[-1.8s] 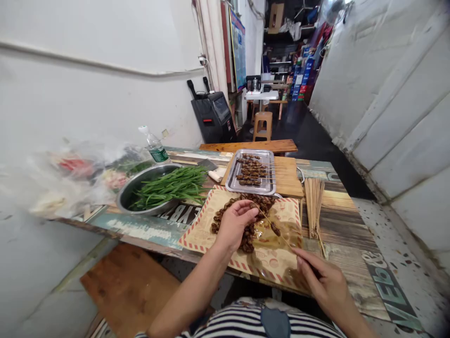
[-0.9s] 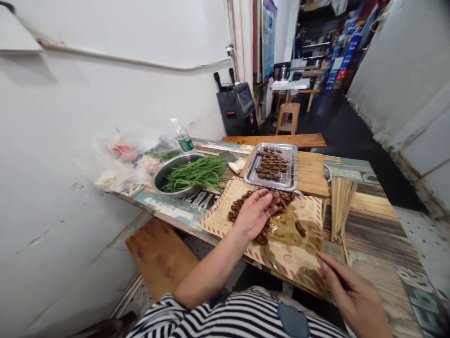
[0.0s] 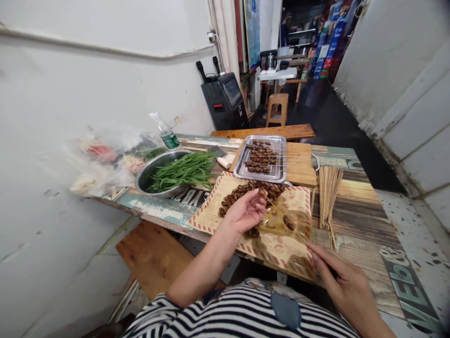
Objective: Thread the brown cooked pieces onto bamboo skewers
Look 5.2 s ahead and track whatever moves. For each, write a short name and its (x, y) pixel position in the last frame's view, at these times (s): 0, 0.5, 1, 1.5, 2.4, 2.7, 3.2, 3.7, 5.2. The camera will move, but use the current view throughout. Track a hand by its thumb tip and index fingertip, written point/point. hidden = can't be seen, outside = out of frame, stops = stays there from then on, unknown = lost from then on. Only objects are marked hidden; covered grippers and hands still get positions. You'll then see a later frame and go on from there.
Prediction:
brown cooked piece: (262, 192) (263, 193) (262, 192) (263, 192) (262, 192) (262, 193) (263, 193) (266, 193) (270, 198)
left hand: (258, 191)/(259, 192) (258, 192)/(260, 193) (257, 191)/(259, 191) (258, 190)/(260, 191) (258, 190)/(259, 191) (257, 191)/(260, 192) (257, 190)/(257, 192) (262, 191)/(261, 187) (268, 196)/(265, 189)

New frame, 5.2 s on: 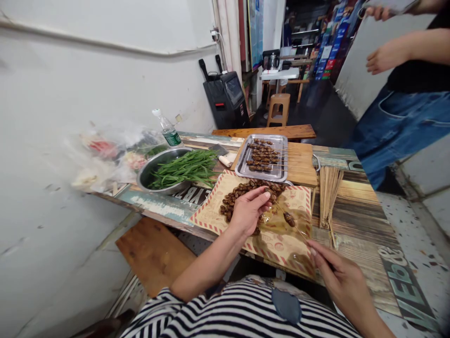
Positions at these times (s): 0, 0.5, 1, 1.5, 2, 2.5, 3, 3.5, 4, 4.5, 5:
bamboo skewer with brown pieces: (292, 223) (288, 222) (286, 217) (288, 215) (306, 217) (308, 218) (291, 221) (290, 222) stops
brown cooked piece: (272, 196) (272, 197) (274, 196) (274, 196) (296, 197) (297, 199) (281, 207) (280, 207) (280, 208) stops
left hand: (270, 194)/(267, 187) (271, 196)/(267, 188) (275, 199)/(272, 192) (271, 198)/(269, 187) (273, 203)/(272, 201) (278, 202)/(278, 196) (274, 198)/(274, 188) (262, 201)/(270, 190) (268, 194)/(263, 179) (261, 188)/(259, 182) (258, 188)/(256, 182)
right hand: (314, 256)/(305, 243) (306, 252)/(298, 242) (304, 248)/(295, 237) (305, 244)/(298, 234) (323, 248)/(317, 238) (327, 251)/(319, 241) (311, 253)/(303, 242) (310, 254)/(303, 243) (310, 255)/(303, 245) stops

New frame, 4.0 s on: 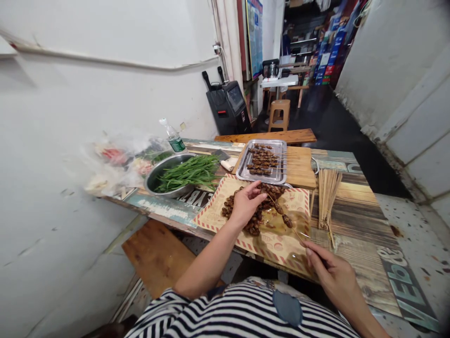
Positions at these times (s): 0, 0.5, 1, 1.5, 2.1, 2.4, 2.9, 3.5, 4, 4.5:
left hand: (266, 195)/(262, 181) (260, 189)/(258, 184) (257, 190)/(256, 185) (257, 189)/(259, 187) (259, 191)/(261, 190) stops
right hand: (308, 254)/(302, 245) (308, 255)/(301, 245) (309, 256)/(301, 246) (308, 256)/(301, 245) (310, 257)/(301, 245) (312, 258)/(303, 245) (315, 260)/(305, 246) (316, 260)/(305, 246) stops

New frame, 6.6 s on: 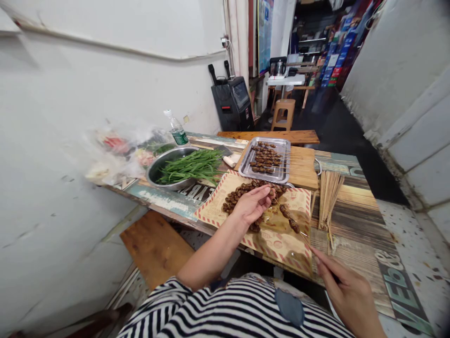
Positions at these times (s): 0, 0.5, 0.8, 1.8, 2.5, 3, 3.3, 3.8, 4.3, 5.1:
left hand: (268, 190)/(270, 186) (269, 190)/(270, 187) (268, 190)/(270, 187) (269, 190)/(270, 186) (271, 191)/(271, 186) (274, 194)/(273, 188) (276, 195)/(274, 189) (273, 191)/(273, 186) (276, 196)/(276, 193) (273, 196)/(273, 192)
right hand: (319, 265)/(310, 249) (321, 265)/(311, 250) (321, 266)/(311, 250) (320, 266)/(311, 251) (320, 266)/(310, 251) (319, 263)/(311, 251) (315, 261)/(308, 249) stops

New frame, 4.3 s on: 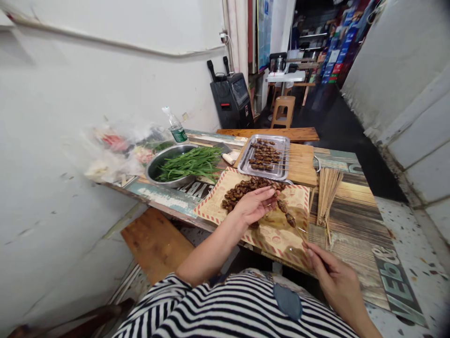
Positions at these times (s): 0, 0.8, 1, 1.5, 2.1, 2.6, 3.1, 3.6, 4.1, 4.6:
bamboo skewer with brown pieces: (292, 222) (292, 222) (292, 222) (291, 219) (287, 217) (291, 211) (290, 213) (288, 215) (287, 217) (289, 218)
brown cooked piece: (282, 206) (281, 206) (282, 206) (281, 203) (278, 203) (283, 195) (282, 197) (281, 200) stops
left hand: (274, 192)/(275, 189) (271, 192)/(272, 189) (272, 192)/(272, 189) (271, 191)/(271, 188) (268, 189)/(269, 188) (275, 193)/(275, 193) (287, 204)/(284, 203) (278, 193)/(279, 195) (277, 195)/(276, 194) (279, 196)/(279, 196)
right hand: (311, 257)/(304, 244) (311, 256)/(305, 245) (310, 255)/(304, 244) (310, 252)/(303, 241) (304, 247)/(298, 239) (304, 241)/(299, 233) (301, 240)/(297, 232) (301, 243)/(297, 234) stops

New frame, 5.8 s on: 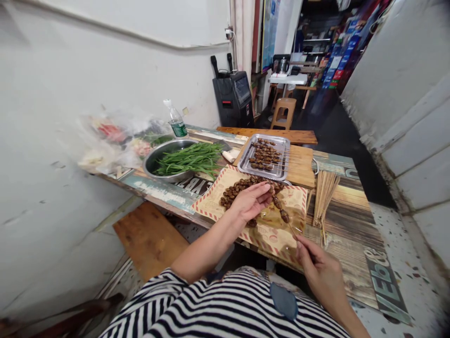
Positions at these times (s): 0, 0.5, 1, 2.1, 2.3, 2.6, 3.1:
bamboo skewer with brown pieces: (287, 220) (288, 220) (283, 221) (282, 219) (282, 218) (296, 191) (270, 171)
brown cooked piece: (278, 204) (279, 203) (275, 205) (274, 204) (274, 203) (287, 183) (261, 167)
brown cooked piece: (272, 192) (273, 191) (271, 192) (270, 193) (270, 192) (283, 177) (254, 166)
left hand: (269, 187)/(268, 185) (270, 187)/(269, 186) (268, 187)/(268, 186) (267, 188)/(266, 187) (267, 188)/(266, 187) (243, 179)/(241, 171) (228, 183)/(229, 176)
right hand: (300, 246)/(295, 237) (301, 247)/(295, 237) (294, 245)/(286, 238) (292, 243)/(287, 239) (293, 244)/(287, 240) (310, 212)/(305, 206) (280, 171)/(281, 177)

